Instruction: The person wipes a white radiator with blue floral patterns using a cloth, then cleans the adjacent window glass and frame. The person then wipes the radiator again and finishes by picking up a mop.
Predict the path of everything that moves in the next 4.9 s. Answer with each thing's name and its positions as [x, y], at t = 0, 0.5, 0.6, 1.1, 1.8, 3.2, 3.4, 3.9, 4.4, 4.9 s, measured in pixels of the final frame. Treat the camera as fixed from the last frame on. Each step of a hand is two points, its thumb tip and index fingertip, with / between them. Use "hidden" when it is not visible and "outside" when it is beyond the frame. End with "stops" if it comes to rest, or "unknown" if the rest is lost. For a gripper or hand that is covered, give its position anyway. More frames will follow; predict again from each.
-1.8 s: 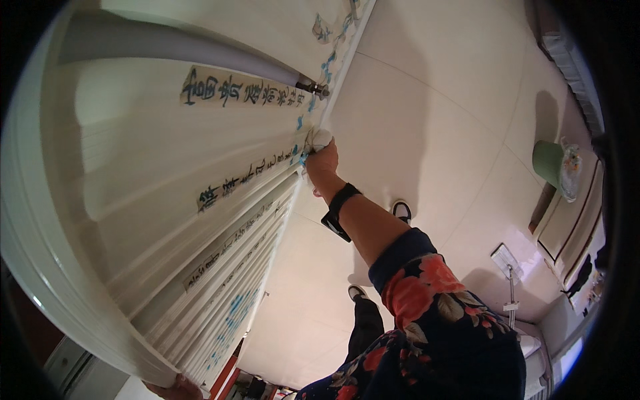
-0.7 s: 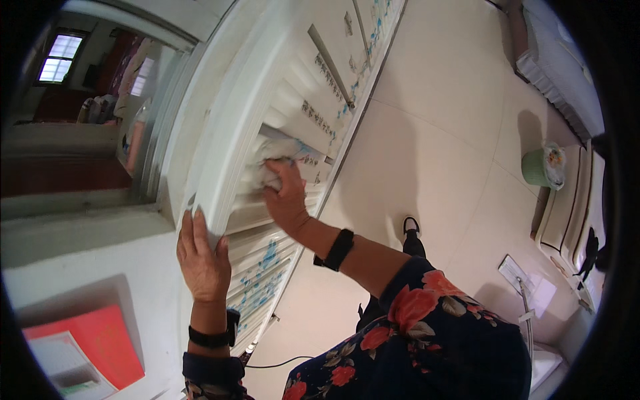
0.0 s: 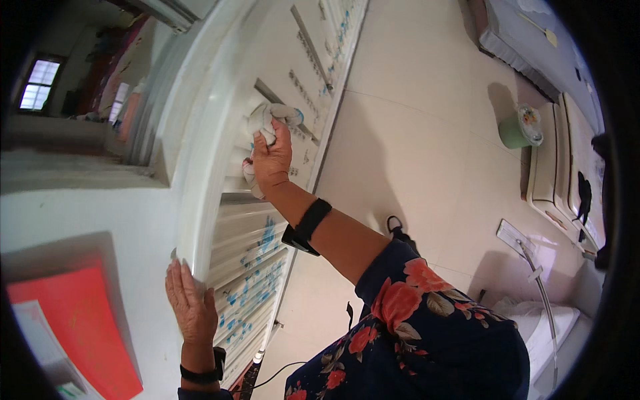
white cloth with blue and pink edging: [266, 125] [311, 161] [314, 162] [313, 170] [245, 159] [257, 199] [229, 213] [225, 250] [278, 213] [303, 210]
left hand: [206, 294]/[184, 265] [208, 308]/[174, 291] [208, 312]/[171, 296] [202, 313]/[169, 295] [200, 293]/[175, 267] [203, 288]/[181, 260] [209, 283]/[181, 256] [202, 331]/[182, 315] [199, 343]/[172, 329] [196, 359]/[156, 349]
right hand: [257, 136]/[267, 124] [309, 161]/[314, 157] [312, 163]/[316, 160] [310, 172]/[315, 167] [238, 192]/[239, 165] [246, 211]/[251, 197] [218, 233]/[221, 212] [212, 273]/[220, 252] [269, 223]/[277, 213] [298, 216]/[305, 207]

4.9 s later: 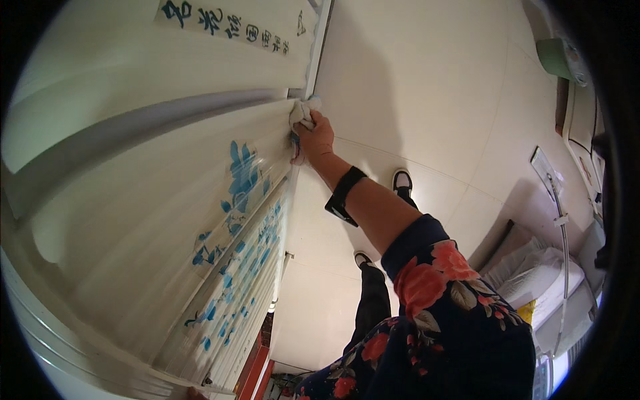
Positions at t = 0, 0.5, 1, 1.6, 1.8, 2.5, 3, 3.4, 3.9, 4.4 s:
white cloth with blue and pink edging: [302, 116] [297, 142] [230, 220] [205, 211] [172, 301] [160, 379] [198, 384] [185, 359] [207, 346] [245, 232]
left hand: [195, 387]/[146, 394] [191, 382]/[143, 387] [187, 374]/[148, 374] [191, 364]/[156, 364] [192, 363]/[154, 367] [221, 393]/[199, 398] [208, 397]/[196, 387] [220, 381]/[195, 378] [218, 381]/[198, 385] [218, 385]/[197, 383]
right hand: [296, 126]/[304, 111] [292, 156]/[296, 139] [233, 251]/[230, 220] [211, 235]/[198, 197] [186, 311]/[163, 292] [197, 380]/[183, 385] [219, 385]/[212, 388] [193, 352]/[159, 353] [212, 354]/[201, 347] [239, 244]/[245, 229]

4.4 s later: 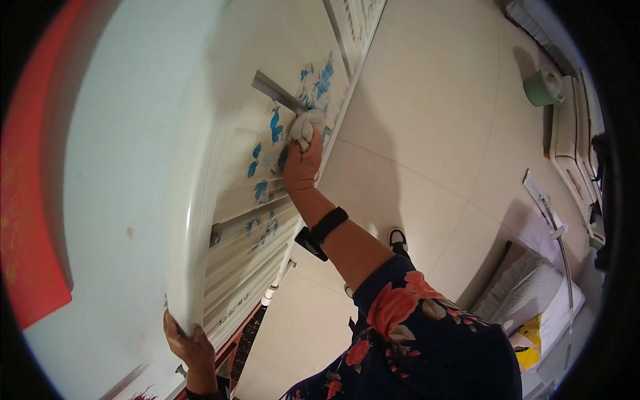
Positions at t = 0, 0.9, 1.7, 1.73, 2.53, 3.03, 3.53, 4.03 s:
white cloth with blue and pink edging: [305, 128] [315, 141] [313, 178] [313, 178] [228, 213] [179, 277] [179, 247] [219, 254]
left hand: [195, 326]/[167, 314] [191, 339]/[160, 325] [177, 344]/[152, 338] [175, 345]/[151, 340] [202, 317]/[171, 307] [200, 311]/[168, 304] [202, 343]/[180, 336] [201, 343]/[178, 335]
right hand: [294, 142]/[307, 124] [308, 149]/[318, 135] [308, 180]/[313, 175] [309, 180]/[313, 176] [228, 240]/[226, 208] [199, 309]/[183, 308] [188, 264]/[171, 259] [226, 269]/[226, 254]

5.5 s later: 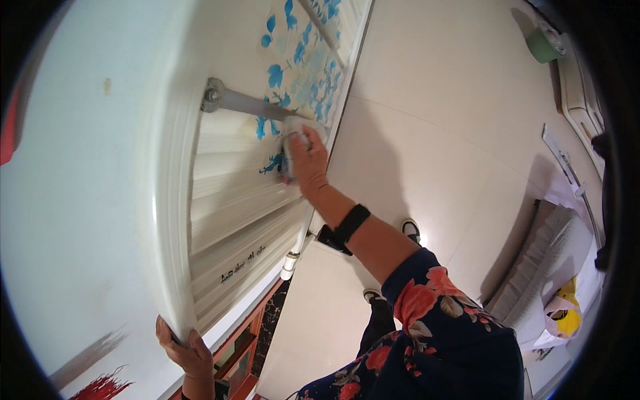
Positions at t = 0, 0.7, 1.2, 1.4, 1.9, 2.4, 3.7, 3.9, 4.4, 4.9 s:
white cloth with blue and pink edging: [297, 137] [302, 168] [320, 172] [317, 191] [308, 219] [253, 231] [223, 290] [254, 270] [276, 252] [301, 238]
left hand: [189, 332]/[162, 320] [183, 341]/[153, 330] [181, 346]/[152, 337] [183, 344]/[154, 334] [186, 342]/[157, 333] [194, 321]/[163, 308] [185, 305]/[157, 286] [200, 336]/[170, 326] [194, 342]/[168, 328] [187, 360]/[157, 348]
right hand: [291, 137]/[296, 127] [290, 178]/[298, 165] [315, 174]/[323, 167] [315, 195]/[321, 187] [300, 218]/[306, 210] [244, 246]/[250, 223] [209, 306]/[211, 290] [241, 280]/[248, 266] [263, 263]/[270, 252] [294, 243]/[298, 239]

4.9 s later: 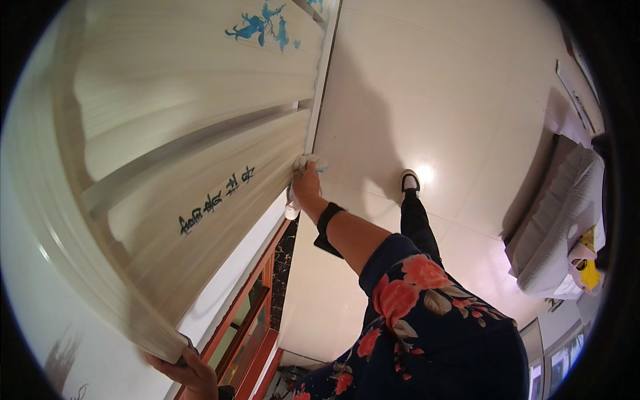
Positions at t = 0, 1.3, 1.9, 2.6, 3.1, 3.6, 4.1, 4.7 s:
white cloth with blue and pink edging: [305, 165] [486, 276] [574, 332] hidden hidden hidden hidden [594, 215]
left hand: [180, 350]/[142, 342] [181, 310]/[141, 301] [497, 324]/[519, 271] unknown
right hand: [297, 172]/[301, 167] [535, 263]/[508, 173] unknown

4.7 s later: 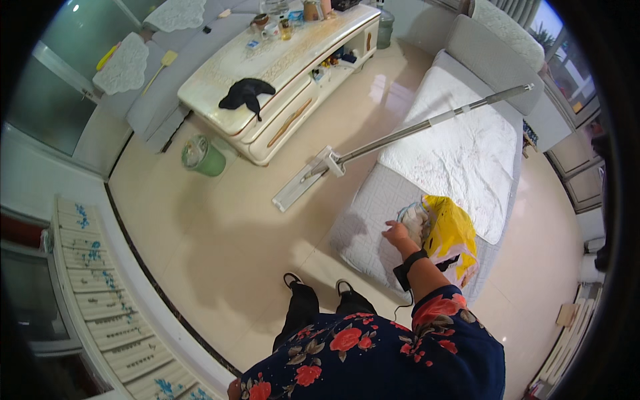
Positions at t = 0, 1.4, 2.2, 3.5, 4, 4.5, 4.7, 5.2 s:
flat mop with long metal handle: [410, 131] [412, 148] [396, 101] [200, 108] [184, 111] [159, 175] [137, 190] [205, 218]
left hand: [242, 377]/[241, 375] [195, 232]/[195, 232] [220, 206]/[220, 209] [234, 344]/[238, 343] [196, 300]/[201, 302] [158, 265]/[161, 266] [190, 208]/[197, 206] [272, 200]/[282, 212]
right hand: [381, 235]/[387, 225] [449, 130]/[461, 156] [413, 96]/[415, 101] [168, 98]/[173, 96] [136, 71]/[145, 74] [145, 151]/[140, 153] [124, 192]/[112, 159] [60, 347]/[49, 316]

